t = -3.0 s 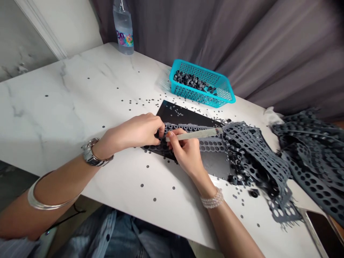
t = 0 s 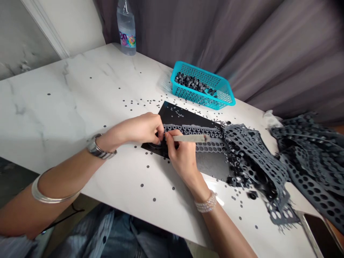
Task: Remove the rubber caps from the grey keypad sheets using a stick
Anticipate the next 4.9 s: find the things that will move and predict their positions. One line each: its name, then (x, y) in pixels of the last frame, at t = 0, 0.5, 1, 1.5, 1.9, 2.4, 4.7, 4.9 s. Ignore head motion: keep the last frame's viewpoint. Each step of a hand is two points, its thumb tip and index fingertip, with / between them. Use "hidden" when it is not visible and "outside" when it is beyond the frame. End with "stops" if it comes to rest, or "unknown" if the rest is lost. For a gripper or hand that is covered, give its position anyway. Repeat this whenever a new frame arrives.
pale flat stick: (188, 138) (208, 135) (191, 131) (186, 134) (181, 135) (220, 132) (243, 143) (241, 143)
grey keypad sheet with caps: (187, 137) (185, 138) (186, 137) (186, 138) (187, 139) (183, 139) (183, 139) (180, 137)
left hand: (159, 142)/(159, 146) (159, 105)/(156, 102) (154, 131)/(155, 132) (152, 137)/(152, 139) (150, 143)/(151, 147) (156, 102)/(158, 101) unknown
right hand: (169, 134)/(164, 140) (186, 126)/(179, 132) (168, 127)/(164, 135) (164, 131)/(160, 139) (162, 132)/(157, 138) (197, 121)/(190, 127) (226, 136)/(217, 142) (223, 137)/(216, 144)

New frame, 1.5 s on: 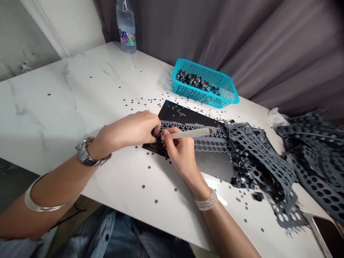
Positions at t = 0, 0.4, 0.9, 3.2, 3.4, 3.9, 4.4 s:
pale flat stick: (189, 133) (183, 135) (224, 131) (249, 142) (246, 143) (244, 143) (248, 143)
grey keypad sheet with caps: (188, 138) (190, 139) (185, 139) (185, 139) (182, 137) (174, 134) (173, 135)
left hand: (153, 137)/(153, 139) (151, 143)/(153, 147) (157, 101)/(159, 99) unknown
right hand: (165, 131)/(162, 139) (164, 131)/(159, 138) (200, 120)/(193, 126) (230, 135)/(221, 141) (227, 137)/(219, 144) (226, 138)/(219, 145) (231, 136)/(222, 142)

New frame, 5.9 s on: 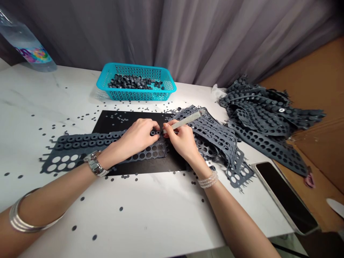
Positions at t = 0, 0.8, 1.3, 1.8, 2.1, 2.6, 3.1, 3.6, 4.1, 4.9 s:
pale flat stick: (183, 122) (185, 122) (191, 119) (276, 117) (249, 113) (189, 122) (183, 126) (180, 128) (179, 127) (195, 122)
dark rubber cap: hidden (182, 141) (193, 154) hidden hidden hidden hidden hidden hidden hidden
left hand: (158, 134)/(160, 131) (179, 139)/(183, 138) (193, 156)/(192, 155) (198, 134)/(203, 121) (146, 119)/(154, 121) (152, 137)/(157, 134) (155, 140)/(160, 138) (155, 139)/(159, 137) (157, 139)/(157, 143) unknown
right hand: (166, 123)/(164, 132) (167, 124)/(166, 134) (171, 119)/(171, 129) (249, 98)/(238, 105) (216, 101)/(207, 109) (167, 123)/(165, 132) (163, 129)/(164, 138) (162, 130)/(161, 139) (162, 130)/(161, 138) (175, 119)/(173, 129)

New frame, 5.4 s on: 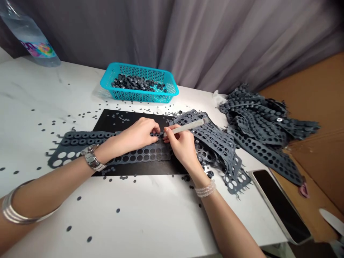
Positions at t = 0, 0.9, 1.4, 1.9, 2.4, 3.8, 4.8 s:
pale flat stick: (185, 128) (197, 124) (199, 125) (203, 124) (256, 127) (195, 118) (157, 134)
grey keypad sheet with caps: (111, 148) (112, 150) (112, 150) (112, 150) (112, 150) hidden (59, 147)
dark rubber cap: hidden (174, 145) (192, 164) (169, 120) hidden hidden hidden
left hand: (158, 136)/(160, 135) (173, 146)/(180, 144) (193, 171)/(196, 163) (173, 127)/(174, 122) (187, 137)/(199, 122) unknown
right hand: (166, 128)/(165, 136) (173, 122)/(170, 131) (177, 122)/(174, 131) (180, 121)/(176, 129) (227, 109)/(219, 115) (168, 112)/(166, 118) (135, 132)/(134, 139)

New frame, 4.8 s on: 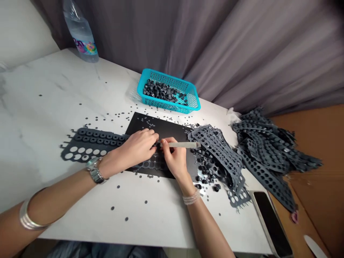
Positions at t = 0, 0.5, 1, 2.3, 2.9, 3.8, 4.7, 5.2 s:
pale flat stick: (181, 145) (175, 143) (173, 144) (182, 147) (181, 147) (182, 145) (184, 144) (182, 141)
grey keypad sheet with caps: (118, 148) (113, 147) (125, 149) (126, 150) (131, 153) (127, 149) (134, 152) (134, 152)
left hand: (155, 144)/(155, 144) (156, 141)/(155, 146) (156, 136)/(155, 137) (156, 151)/(158, 148) (156, 138)/(156, 138) (155, 149)/(157, 146) (149, 128)/(147, 127) (157, 132)/(157, 133)

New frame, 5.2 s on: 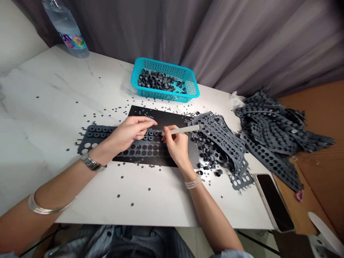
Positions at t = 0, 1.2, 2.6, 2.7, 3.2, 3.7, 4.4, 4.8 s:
pale flat stick: (181, 130) (190, 128) (190, 132) (187, 132) (183, 133) (178, 135) (177, 136) (187, 133)
grey keypad sheet with caps: (129, 143) (129, 143) (129, 143) (129, 143) (135, 141) (135, 142) (134, 142) (138, 142)
handful of dark rubber caps: hidden (140, 125) (141, 127) (141, 133) (145, 135) (149, 136) (150, 136) (140, 122)
left hand: (154, 123)/(155, 125) (143, 119)/(146, 118) (146, 119)/(146, 122) (153, 122)/(152, 128) (160, 138)/(161, 138) (158, 138)/(159, 140) (159, 138)/(159, 141) (147, 117)/(149, 117)
right hand: (166, 127)/(164, 134) (173, 124)/(171, 130) (173, 127)/(170, 135) (170, 129)/(168, 137) (167, 131)/(165, 138) (165, 133)/(162, 138) (163, 133)/(160, 137) (172, 129)/(168, 137)

